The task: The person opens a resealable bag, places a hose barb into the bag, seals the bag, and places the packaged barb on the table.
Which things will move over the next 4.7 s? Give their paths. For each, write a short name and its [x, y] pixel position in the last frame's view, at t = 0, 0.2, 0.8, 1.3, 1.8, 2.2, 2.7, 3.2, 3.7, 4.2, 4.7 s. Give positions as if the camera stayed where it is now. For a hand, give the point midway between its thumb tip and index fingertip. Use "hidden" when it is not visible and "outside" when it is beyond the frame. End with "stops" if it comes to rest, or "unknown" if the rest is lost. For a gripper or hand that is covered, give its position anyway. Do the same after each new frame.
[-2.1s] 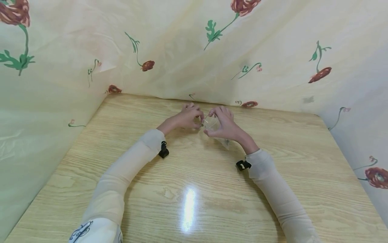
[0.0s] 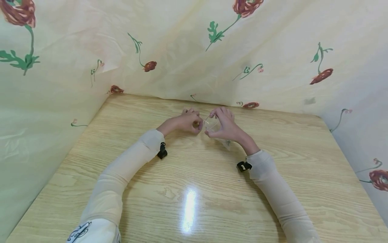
small metal hose barb: [201, 129] [200, 130] [198, 129] [197, 125] [199, 117] [203, 115] [206, 116] [208, 119] [209, 120] hidden hidden
left hand: [205, 131] [205, 131] [204, 130] [204, 123] [206, 116] [209, 114] [211, 115] [214, 118] stops

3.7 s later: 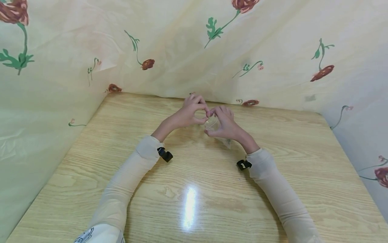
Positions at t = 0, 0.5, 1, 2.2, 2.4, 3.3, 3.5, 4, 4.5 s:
left hand: [214, 117] [214, 118] [215, 119] [213, 118] [212, 116] [205, 118] [205, 120] stops

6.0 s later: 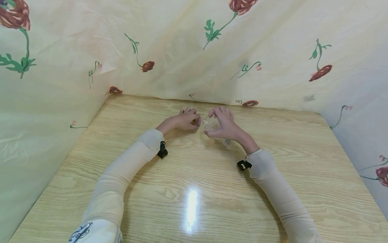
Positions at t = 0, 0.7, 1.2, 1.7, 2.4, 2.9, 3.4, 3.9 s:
small metal hose barb: [198, 125] [198, 126] [198, 126] [198, 123] [201, 117] [202, 115] [203, 117] [206, 120]
left hand: [204, 127] [203, 128] [203, 127] [204, 122] [207, 117] [207, 115] [209, 117] [212, 119]

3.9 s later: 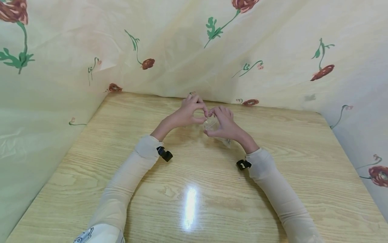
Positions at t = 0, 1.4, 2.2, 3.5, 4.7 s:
left hand: [212, 118] [214, 121] [214, 120] [207, 117] [193, 124]

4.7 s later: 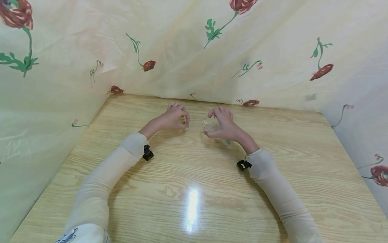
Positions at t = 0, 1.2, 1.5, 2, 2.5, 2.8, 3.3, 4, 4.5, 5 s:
small metal hose barb: hidden hidden hidden [185, 126] [187, 128] [188, 129] [189, 130] [188, 130] [190, 127] [196, 121]
left hand: [194, 125] [191, 127] [192, 127] [191, 128] [193, 129] [193, 131] [194, 131] [193, 131] [196, 127] [202, 120]

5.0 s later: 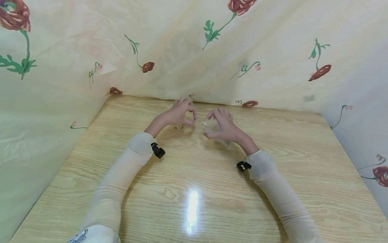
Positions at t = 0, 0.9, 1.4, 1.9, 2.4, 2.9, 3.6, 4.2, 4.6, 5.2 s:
small metal hose barb: [195, 122] [203, 119] [203, 120] [204, 121] [206, 121] [208, 121] hidden hidden hidden hidden
left hand: [201, 121] [209, 119] [210, 119] [210, 120] [212, 120] [213, 122] [214, 123] [214, 122] [213, 121] [211, 119]

